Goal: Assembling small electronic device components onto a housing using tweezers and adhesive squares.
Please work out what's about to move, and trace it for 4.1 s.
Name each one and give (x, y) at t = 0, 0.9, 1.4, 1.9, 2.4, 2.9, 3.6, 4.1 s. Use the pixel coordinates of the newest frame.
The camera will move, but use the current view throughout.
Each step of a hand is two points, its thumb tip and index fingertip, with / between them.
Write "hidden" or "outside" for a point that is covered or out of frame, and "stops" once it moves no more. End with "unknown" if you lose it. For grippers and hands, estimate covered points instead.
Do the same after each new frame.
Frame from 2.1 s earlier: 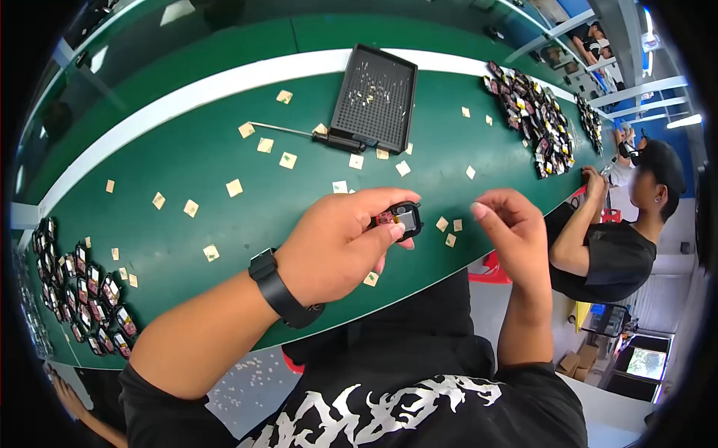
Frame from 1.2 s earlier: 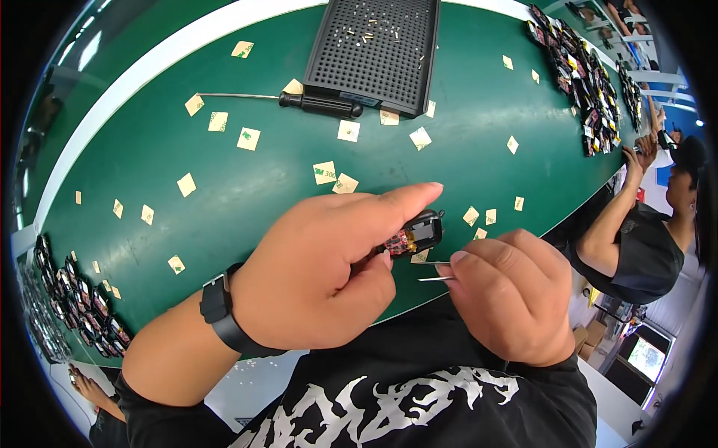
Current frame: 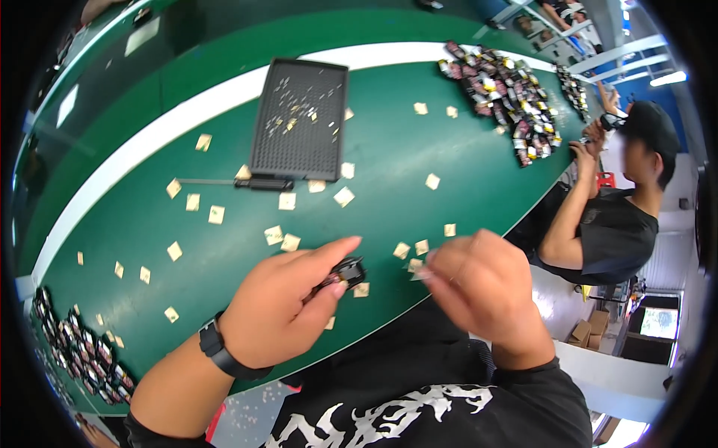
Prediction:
metal tweezers: (418, 269) hidden hidden hidden (343, 273) (301, 260) (329, 258) (347, 266)
black device housing with red circuit board: (346, 274) (229, 309) (78, 353) hidden hidden hidden hidden hidden
black device housing with red circuit board: hidden hidden (474, 160) (359, 258) (282, 242) (288, 256) (294, 272) (296, 266)
left hand: (332, 290)/(357, 241) (224, 327)/(216, 303) (81, 356)/(76, 354) (210, 296)/(257, 248) (286, 264)/(281, 198) (277, 274)/(276, 204) (295, 297)/(317, 226) (293, 283)/(307, 213)
right hand: (431, 273)/(439, 261) (523, 152)/(526, 142) (488, 178)/(486, 163) (383, 283)/(376, 282) (350, 288)/(344, 266) (325, 270)/(326, 264) (331, 289)/(336, 277) (316, 282)/(322, 269)

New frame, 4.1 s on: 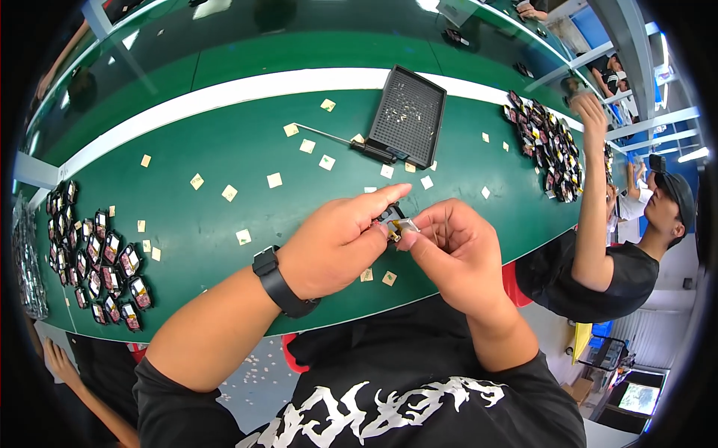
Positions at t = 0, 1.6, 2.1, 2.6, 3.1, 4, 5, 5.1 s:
metal tweezers: (432, 228) hidden hidden hidden hidden (417, 270) (400, 224) (401, 224)
black device housing with red circuit board: (390, 221) (389, 213) (395, 224) (413, 228) (93, 277) hidden hidden hidden
black device housing with red circuit board: hidden hidden hidden hidden hidden (411, 207) (389, 216) (390, 216)
left hand: (385, 233)/(407, 185) (381, 232)/(397, 181) (366, 244)/(408, 185) (395, 240)/(411, 208) (95, 279)/(84, 270) (414, 221)/(414, 208) (379, 230)/(392, 200) (380, 230)/(393, 199)
right hand: (406, 235)/(410, 228) (532, 188)/(537, 176) (536, 176)/(536, 164) (537, 166)/(538, 152) (532, 170)/(531, 155) (439, 242)/(438, 235) (416, 240)/(417, 229) (416, 240)/(417, 229)

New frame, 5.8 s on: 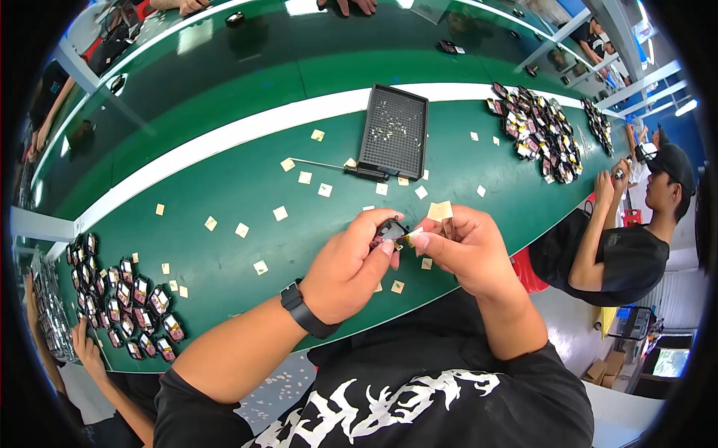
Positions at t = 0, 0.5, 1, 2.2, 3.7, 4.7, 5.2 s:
metal tweezers: (449, 228) (440, 223) (432, 217) (535, 178) hidden hidden (473, 228)
black device housing with red circuit board: (392, 233) (391, 232) (391, 237) (371, 236) (121, 317) hidden hidden
black device housing with red circuit board: hidden hidden hidden hidden (507, 206) (388, 218) (398, 217)
tan adhesive backing square: (440, 211) (416, 235) (424, 198) hidden hidden hidden hidden
left hand: (385, 248)/(396, 216) (382, 244)/(394, 224) (382, 258)/(401, 232) (368, 242)/(381, 223) (126, 316)/(118, 313) (392, 206)/(402, 197) (396, 224)/(405, 189)
right hand: (416, 239)/(414, 236) (400, 245)/(398, 240) (395, 235)/(403, 226) (525, 169)/(531, 164) (509, 212)/(512, 203) (432, 265)/(438, 247) (451, 229)/(459, 232)

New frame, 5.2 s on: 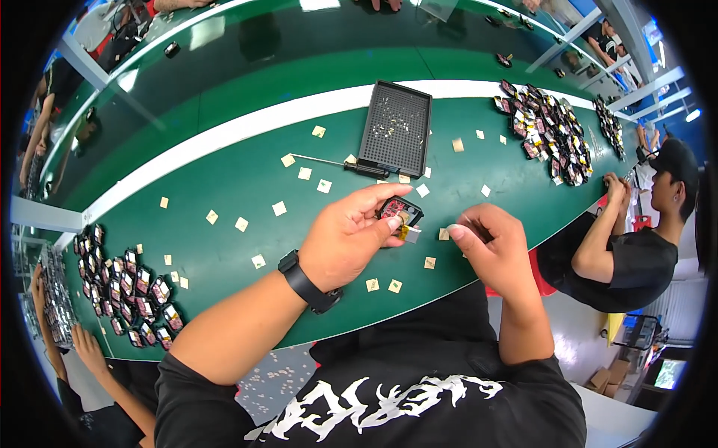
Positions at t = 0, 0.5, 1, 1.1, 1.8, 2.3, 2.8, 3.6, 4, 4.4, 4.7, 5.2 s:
metal tweezers: (477, 228) (429, 223) (418, 226) (423, 225) (457, 222) (451, 230) (448, 237) (429, 211) (438, 228) hidden hidden hidden
black device housing with red circuit board: (399, 215) (397, 212) (400, 217) (398, 212) (398, 214) (399, 220) (399, 215) (401, 221) (405, 230) (393, 225) (398, 222) (403, 227)
tan adhesive backing square: hidden hidden hidden (406, 219) (455, 204) (453, 210) (438, 229) hidden hidden hidden hidden hidden
left hand: (397, 222)/(407, 187) (398, 218)/(396, 199) (398, 216)/(400, 203) (399, 213)/(402, 200) (403, 222)/(403, 209) (397, 224)/(394, 213) (397, 224)/(399, 211) (399, 231)/(406, 214) (403, 239)/(412, 227) (388, 231)/(402, 214) (376, 229)/(402, 206) (398, 235)/(412, 215)
right hand: (454, 229)/(463, 232) (429, 237)/(441, 226) (424, 241)/(438, 239) (424, 240)/(439, 236) (419, 234)/(427, 214) (414, 234)/(417, 233) (414, 228)/(416, 218) (409, 222)/(412, 216) (414, 237)/(416, 231) (460, 209)/(467, 198) (524, 148)/(527, 132) (527, 156)/(518, 137)

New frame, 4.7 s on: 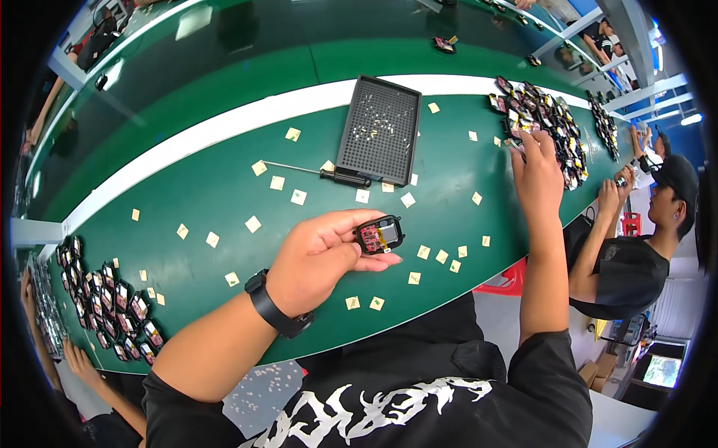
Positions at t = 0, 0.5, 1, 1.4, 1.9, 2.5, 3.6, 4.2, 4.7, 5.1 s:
metal tweezers: hidden hidden hidden hidden (409, 294) (451, 256) (450, 256) (454, 249) (453, 257) (443, 258)
black device housing with red circuit board: (378, 235) (384, 240) (150, 305) hidden hidden hidden hidden hidden hidden hidden
black device housing with red circuit board: hidden hidden (483, 187) (478, 196) (388, 228) (391, 233) (395, 234) (399, 244) stops
tan adhesive backing square: hidden hidden hidden hidden (382, 209) (408, 248) hidden (438, 233) (440, 240) (431, 245)
left hand: (354, 243)/(383, 216) (378, 250)/(394, 227) (150, 309)/(140, 295) (110, 303)/(97, 296) (382, 236)/(398, 231) (393, 248)/(394, 226) (398, 247)/(404, 231) (394, 240)/(406, 245) (393, 256)/(418, 238) (391, 256)/(406, 245)
right hand: (517, 150)/(522, 133) (519, 158)/(511, 139) (496, 206)/(492, 194) (492, 212)/(488, 200) (415, 272)/(408, 249) (423, 255)/(448, 261) (423, 252)/(431, 245) (418, 255)/(424, 256) (418, 260)/(424, 259) (415, 258)/(413, 249)

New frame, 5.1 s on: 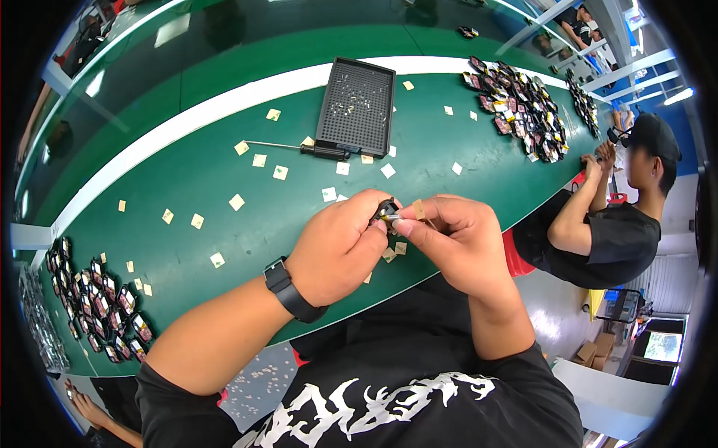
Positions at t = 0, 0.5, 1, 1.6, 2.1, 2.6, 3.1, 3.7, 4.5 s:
metal tweezers: (431, 224) (437, 204) (441, 198) (468, 196) (487, 195) (413, 245) (399, 252) (394, 265) (396, 264)
black device housing with red circuit board: (387, 215) (393, 221) (379, 203) (377, 207) (388, 222) (399, 231) (398, 234) (399, 245) (399, 244)
tan adhesive backing square: (417, 209) (429, 183) (429, 190) (445, 184) (456, 180) stops
left hand: (378, 227)/(392, 215) (385, 239)/(398, 212) (385, 216)/(387, 197) (371, 217)/(391, 186) (368, 241)/(405, 198) (387, 215)/(405, 215) (400, 203)/(407, 226) (404, 218)/(399, 236) (403, 217)/(399, 238)
right hand: (402, 226)/(400, 219) (399, 222)/(411, 216) (409, 211)/(410, 209) (480, 176)/(484, 179) (479, 194)/(485, 190) (446, 248)/(438, 229) (432, 251)/(423, 234) (427, 256)/(421, 246) (429, 260)/(424, 245)

